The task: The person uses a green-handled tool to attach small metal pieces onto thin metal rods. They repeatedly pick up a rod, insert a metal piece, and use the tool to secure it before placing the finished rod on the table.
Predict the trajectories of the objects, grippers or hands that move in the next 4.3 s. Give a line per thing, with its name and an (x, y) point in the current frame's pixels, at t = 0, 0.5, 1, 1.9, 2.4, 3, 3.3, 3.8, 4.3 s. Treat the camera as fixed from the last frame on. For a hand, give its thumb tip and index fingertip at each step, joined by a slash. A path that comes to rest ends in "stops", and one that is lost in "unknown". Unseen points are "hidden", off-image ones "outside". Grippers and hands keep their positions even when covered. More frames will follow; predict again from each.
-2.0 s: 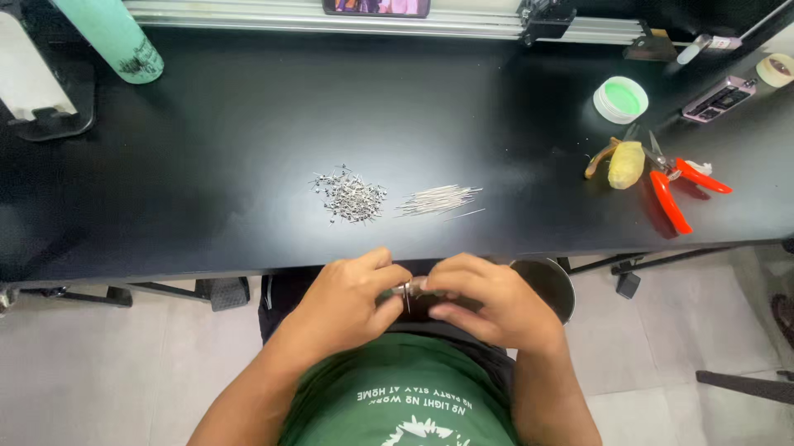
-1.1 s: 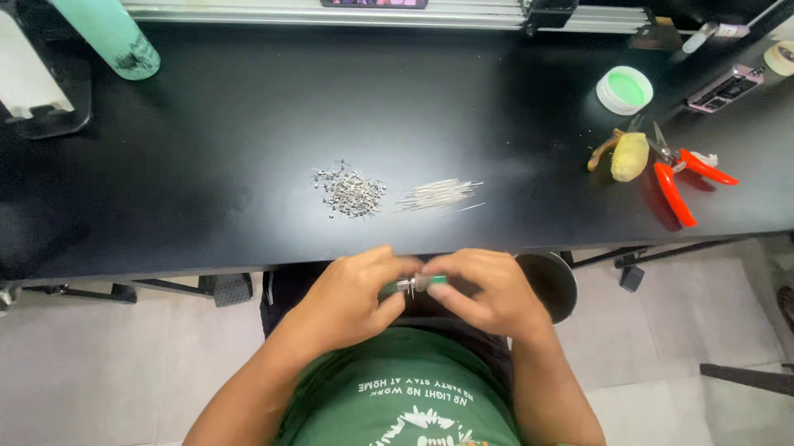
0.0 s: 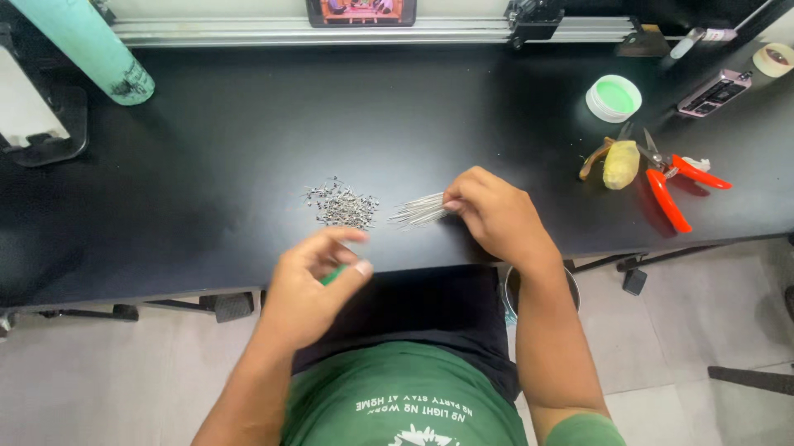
green-handled tool with thin metal pin: (335, 274) (398, 306) (379, 293) (396, 303) (394, 296) (388, 303) (379, 295) (317, 251) (398, 300)
green-handled tool with metal socket: hidden hidden (441, 274) (425, 301) (418, 291) (419, 300) (432, 285) hidden hidden
thin metal rod: hidden (420, 291) (397, 279) (408, 301) (400, 302) (405, 303) (397, 289) hidden hidden
left hand: (366, 266)/(362, 234) (403, 312)/(421, 286) (397, 299)/(399, 272) (392, 304)/(407, 288) (386, 296)/(395, 292) (391, 306)/(409, 270) (390, 311)/(398, 243) (349, 241)/(336, 214) (398, 304)/(413, 281)
right hand: (448, 200)/(452, 206) (428, 271)/(436, 273) (439, 286)/(429, 259) (428, 266)/(449, 313) (423, 295)/(415, 280) (422, 284)/(432, 313) (441, 287)/(425, 272) (442, 211)/(443, 209) (440, 241)/(435, 253)

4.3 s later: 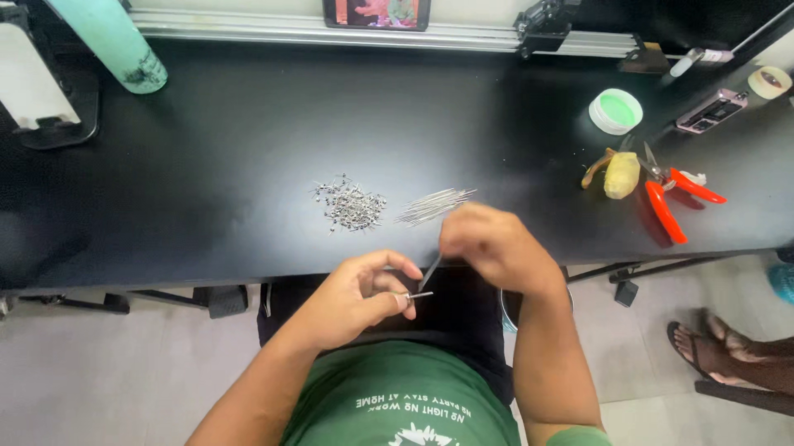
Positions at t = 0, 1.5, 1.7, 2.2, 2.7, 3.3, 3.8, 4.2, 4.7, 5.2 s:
green-handled tool with thin metal pin: (404, 297) (398, 296) (403, 296) (403, 295) (393, 293) (340, 243) (351, 271) (388, 282) (398, 299) (388, 289)
green-handled tool with metal socket: hidden (430, 295) (427, 292) (429, 294) (423, 291) hidden hidden hidden hidden (451, 270)
thin metal rod: (429, 273) (414, 290) (409, 299) (411, 303) (410, 288) hidden hidden hidden hidden hidden
thin metal rod: hidden hidden hidden hidden hidden hidden hidden hidden (423, 289) (404, 273)
left hand: (404, 302)/(419, 280) (409, 308)/(407, 280) (394, 294)/(405, 289) (396, 291)/(406, 292) (395, 294)/(416, 262) (362, 244)/(350, 194) (378, 266)/(378, 241) (400, 284)/(405, 267) (411, 305)/(426, 289) (403, 299)/(408, 270)
right hand: (447, 241)/(442, 253) (440, 267)/(449, 312) (433, 291)/(422, 270) (431, 301)/(420, 289) (428, 280)/(426, 296) (474, 215)/(466, 202) (448, 203)/(454, 203) (453, 198)/(451, 203) (431, 268)/(435, 274) (447, 281)/(439, 257)

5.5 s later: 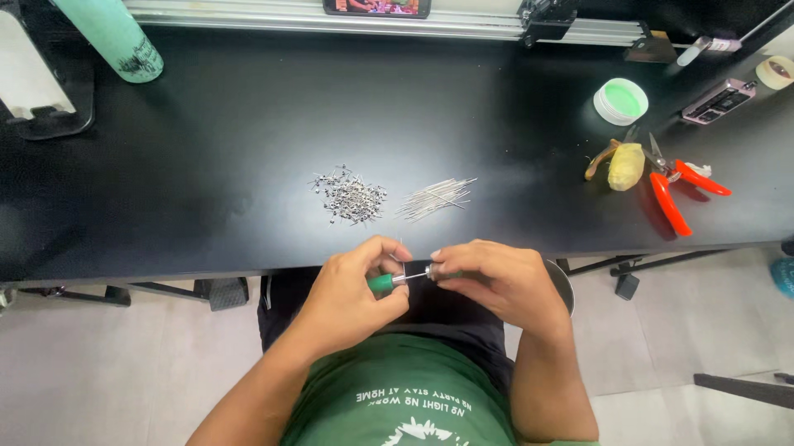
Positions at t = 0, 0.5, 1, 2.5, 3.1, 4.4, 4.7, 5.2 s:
green-handled tool with thin metal pin: (387, 282) (398, 287) (398, 289) (321, 236) (393, 280) (384, 288) (396, 290) (397, 292)
green-handled tool with metal socket: (440, 271) (433, 285) (430, 287) hidden hidden (422, 281) (433, 289) (431, 288)
thin metal rod: (403, 258) (415, 274) (414, 288) hidden hidden hidden hidden hidden
thin metal rod: hidden hidden hidden hidden hidden (405, 272) (414, 272) (416, 289)
left hand: (403, 293)/(406, 264) (408, 299)/(407, 261) (400, 294)/(417, 276) (353, 226)/(342, 202) (406, 282)/(419, 267) (402, 294)/(405, 271) (408, 301)/(401, 276) (404, 294)/(424, 260)
right hand: (440, 280)/(440, 275) (442, 260)/(449, 302) (437, 262)/(443, 305) (454, 201)/(454, 199) (463, 188)/(469, 192) (438, 285)/(433, 298) (440, 267)/(454, 304) (441, 269)/(448, 306)

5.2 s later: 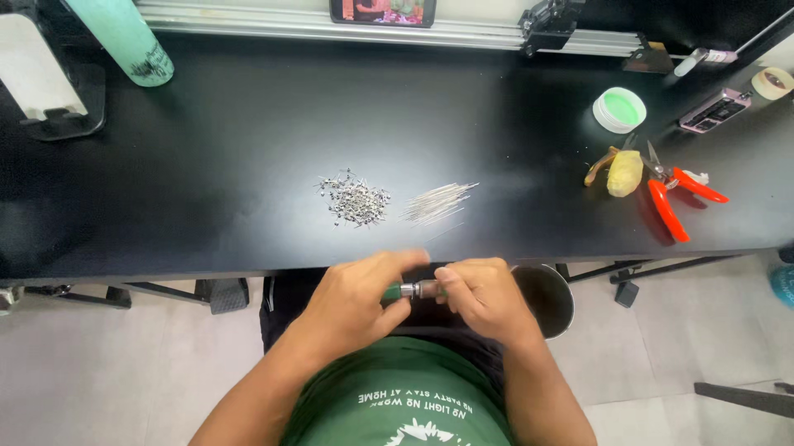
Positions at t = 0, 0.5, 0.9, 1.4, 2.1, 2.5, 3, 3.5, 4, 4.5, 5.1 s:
green-handled tool with thin metal pin: (397, 292) (400, 292) (396, 293) (315, 217) (407, 292) (399, 297) (390, 283) stops
green-handled tool with metal socket: (431, 289) (431, 287) (425, 292) hidden hidden (469, 267) (445, 273) (432, 288) (432, 285) stops
thin metal rod: hidden hidden hidden hidden (433, 270) (421, 297) (408, 269) (416, 283) stops
left hand: (404, 294)/(424, 261) (399, 297)/(413, 284) (400, 299)/(420, 253) (345, 212)/(324, 190) (408, 294)/(427, 276) (414, 304)/(430, 293) (408, 289)/(409, 269) (410, 299)/(406, 268) (405, 289)/(422, 260) (398, 287)/(409, 283) (396, 292)/(415, 239)
right hand: (441, 270)/(447, 307) (440, 266)/(444, 299) (428, 273)/(431, 309) (451, 234)/(449, 206) (437, 259)/(442, 260) (425, 283)/(432, 275) (441, 281)/(442, 268) (441, 263)/(447, 303) (442, 266)/(446, 306) (442, 265)/(432, 282) (440, 282)/(424, 275)

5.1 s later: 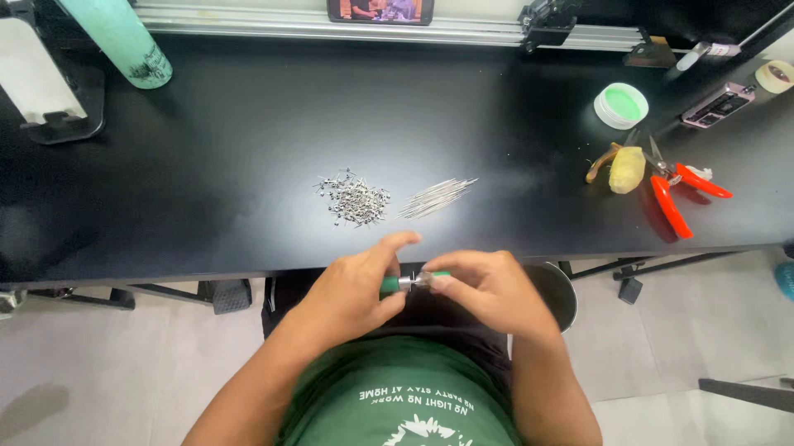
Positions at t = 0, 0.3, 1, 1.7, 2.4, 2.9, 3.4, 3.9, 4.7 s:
green-handled tool with thin metal pin: (395, 285) (373, 254) (330, 236) (403, 299) (393, 282) (401, 291) (400, 292) (403, 292) (379, 260)
green-handled tool with metal socket: (432, 279) (491, 210) hidden hidden (452, 275) (436, 286) (432, 290) (431, 288) (488, 240)
thin metal rod: hidden hidden hidden (434, 284) (409, 253) (423, 297) (419, 277) (418, 289) hidden
left hand: (396, 292)/(415, 238) (389, 265)/(391, 201) (361, 232)/(349, 202) (412, 307)/(431, 278) (414, 289)/(414, 269) (412, 302)/(407, 273) (404, 294)/(426, 254) (404, 297)/(425, 277) (394, 274)/(395, 209)
right hand: (440, 281)/(424, 274) (480, 220)/(467, 196) (445, 206)/(446, 209) (450, 260)/(447, 267) (449, 285)/(448, 270) (446, 279)/(441, 280) (440, 281)/(438, 291) (441, 267)/(439, 299) (475, 253)/(469, 214)

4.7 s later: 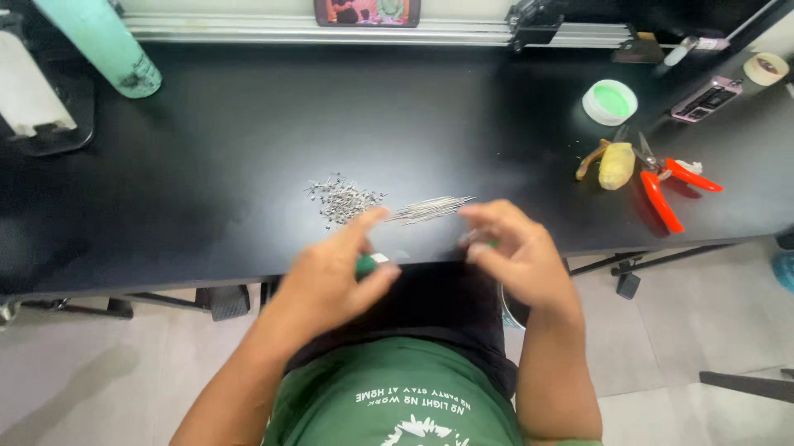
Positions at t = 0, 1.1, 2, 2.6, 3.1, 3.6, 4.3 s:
green-handled tool with thin metal pin: (370, 263) (394, 287) (390, 306) (380, 287) (392, 296) stops
green-handled tool with metal socket: (479, 239) (489, 234) (459, 276) (436, 278) (423, 292) stops
thin metal rod: hidden hidden (413, 303) (397, 273) (411, 280) (407, 279) (403, 297)
left hand: (386, 275)/(384, 211) (399, 292)/(415, 278) (405, 314)/(423, 299) (398, 296)/(397, 269) (402, 306)/(400, 276) (394, 296)/(414, 258) (389, 301)/(402, 292)
right hand: (466, 253)/(459, 214) (447, 233)/(448, 234) (420, 290)/(418, 276) (434, 287)/(433, 277) (431, 284)/(433, 296) (429, 272)/(443, 303) (425, 296)/(419, 288)

